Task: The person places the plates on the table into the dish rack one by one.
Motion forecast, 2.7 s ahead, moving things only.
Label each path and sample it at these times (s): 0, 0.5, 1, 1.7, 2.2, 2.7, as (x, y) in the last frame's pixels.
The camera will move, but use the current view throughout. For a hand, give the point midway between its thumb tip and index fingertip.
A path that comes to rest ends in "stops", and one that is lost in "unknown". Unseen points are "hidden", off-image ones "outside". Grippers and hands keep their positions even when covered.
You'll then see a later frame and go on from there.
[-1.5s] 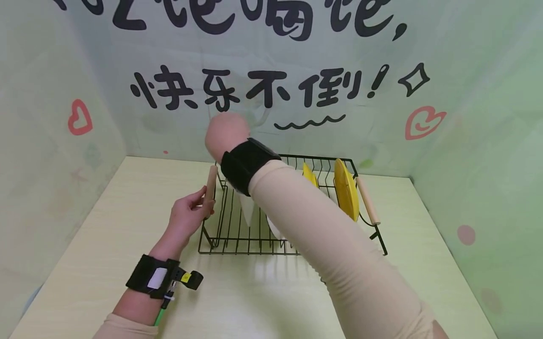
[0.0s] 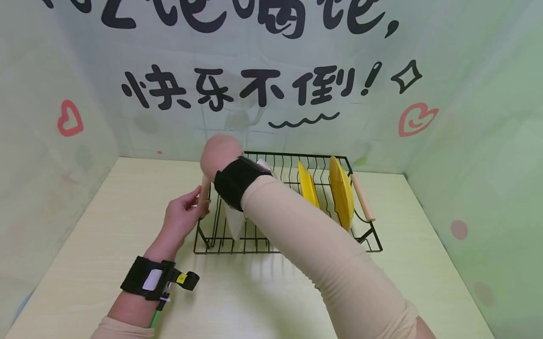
large white plate: (233, 202) (235, 203) (233, 204) (221, 204) (219, 205) (216, 204)
right hand: (213, 165) (219, 166) (222, 162) (205, 172) (201, 174) (196, 175)

